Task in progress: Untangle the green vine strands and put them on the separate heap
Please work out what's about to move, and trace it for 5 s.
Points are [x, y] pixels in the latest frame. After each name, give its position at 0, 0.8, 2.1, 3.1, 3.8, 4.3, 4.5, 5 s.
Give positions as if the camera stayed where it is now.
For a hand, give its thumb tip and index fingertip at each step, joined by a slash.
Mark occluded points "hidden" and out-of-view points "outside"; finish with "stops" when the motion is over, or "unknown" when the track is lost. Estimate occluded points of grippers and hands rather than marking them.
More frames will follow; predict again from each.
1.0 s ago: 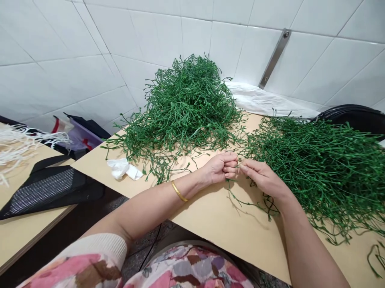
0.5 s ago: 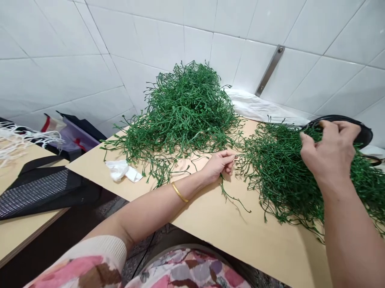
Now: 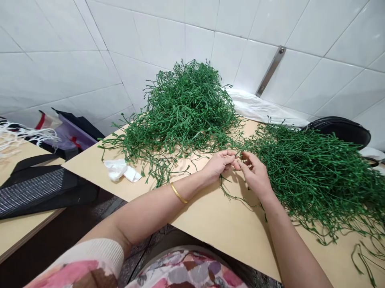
tangled green vine strands: [226, 182] [234, 189] [223, 191] [222, 193] [230, 187] [225, 186] [224, 188] [223, 174]
left hand: [238, 158]/[237, 158] [239, 162]/[234, 163] [240, 165]/[235, 161] [236, 167]/[232, 161] [237, 157]/[230, 159] [241, 162]/[235, 162] [239, 160]/[233, 162] [235, 156]/[230, 159]
right hand: [240, 162]/[238, 154] [237, 167]/[238, 163] [239, 165]/[237, 167] [238, 165]/[235, 169] [251, 159]/[247, 165] [237, 167]/[233, 168] [239, 168]/[237, 166] [226, 177]/[225, 183]

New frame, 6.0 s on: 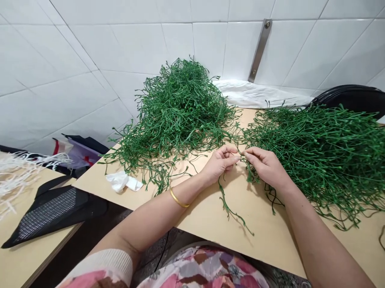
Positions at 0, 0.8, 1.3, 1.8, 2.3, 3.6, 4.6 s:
tangled green vine strands: [224, 190] [225, 194] [231, 182] [229, 182] [227, 184] [226, 186] [221, 191]
left hand: [241, 157]/[237, 155] [244, 162]/[238, 164] [238, 162]/[232, 160] [239, 161]/[239, 155] [239, 164]/[233, 158] [236, 158]/[237, 159] [238, 178]/[241, 181]
right hand: [244, 155]/[240, 160] [245, 153]/[241, 150] [249, 151]/[245, 149] [246, 155]/[238, 150] [244, 159]/[235, 156] [242, 156]/[244, 165] [247, 171]/[256, 189]

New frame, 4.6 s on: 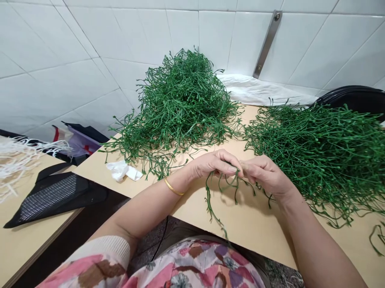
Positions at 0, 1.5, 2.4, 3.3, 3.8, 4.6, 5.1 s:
tangled green vine strands: [220, 184] [224, 179] [224, 186] [230, 186] [230, 188] [229, 190] [228, 190]
left hand: [237, 172]/[240, 175] [236, 151]/[233, 150] [236, 154]/[233, 154] [240, 160]/[241, 168] [238, 158]/[240, 153] [235, 159]/[237, 156] [234, 159]/[229, 159]
right hand: [246, 165]/[254, 184] [245, 143]/[241, 141] [234, 149]/[236, 152] [246, 151]/[248, 160] [252, 140]/[250, 147] [238, 153]/[236, 158] [237, 153]/[235, 157]

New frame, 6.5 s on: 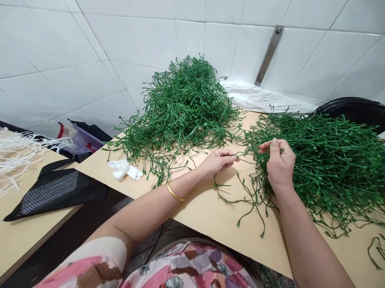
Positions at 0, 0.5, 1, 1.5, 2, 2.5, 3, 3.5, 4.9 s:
tangled green vine strands: [230, 187] [229, 191] [230, 186] [224, 197] [227, 184] [210, 167] [225, 175] [228, 166] hidden
left hand: [241, 158]/[239, 163] [235, 157]/[234, 161] [238, 159]/[235, 165] [235, 156]/[234, 161] [229, 146]/[232, 149] [219, 131]/[222, 132] [231, 130]/[233, 130] [221, 136]/[221, 137] unknown
right hand: [271, 141]/[263, 148] [237, 160]/[234, 159] [237, 160]/[237, 166] [266, 133]/[261, 144] unknown

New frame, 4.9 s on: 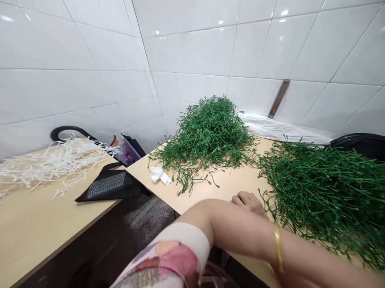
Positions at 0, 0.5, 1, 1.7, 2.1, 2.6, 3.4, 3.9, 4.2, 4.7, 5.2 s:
small clump of green vines: hidden [239, 150] [234, 82] [252, 173] [250, 176] [253, 185] [243, 188] [240, 187] [243, 190] [241, 190] [240, 194]
right hand: [235, 201]/[234, 208] [235, 203]/[235, 208] [236, 201]/[236, 207] [267, 182]/[267, 175] [251, 175]/[248, 174] [267, 177]/[262, 174] [257, 179]/[254, 178] [250, 179]/[250, 181] [252, 180]/[252, 181] [250, 180]/[250, 183] [250, 184]/[247, 186]

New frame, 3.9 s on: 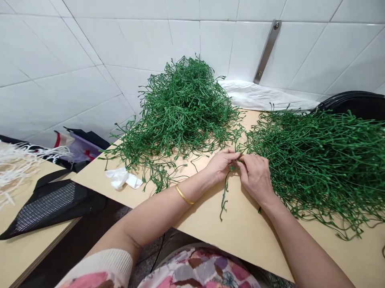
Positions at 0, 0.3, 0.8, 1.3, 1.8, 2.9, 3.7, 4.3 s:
small clump of green vines: [229, 174] [232, 177] [230, 177] [229, 182] [235, 169] [233, 160] [238, 165] [239, 167]
left hand: [243, 154]/[234, 155] [242, 155]/[234, 155] [245, 158]/[237, 158] [240, 163]/[233, 162] [243, 155]/[235, 159] [235, 156]/[228, 150] [242, 166]/[237, 159] [238, 164]/[232, 154]
right hand: [239, 163]/[239, 165] [241, 164]/[241, 165] [239, 164]/[239, 167] [239, 169]/[236, 171] [247, 161]/[238, 166] [248, 162]/[244, 164] [243, 164]/[236, 162] [258, 157]/[256, 153]

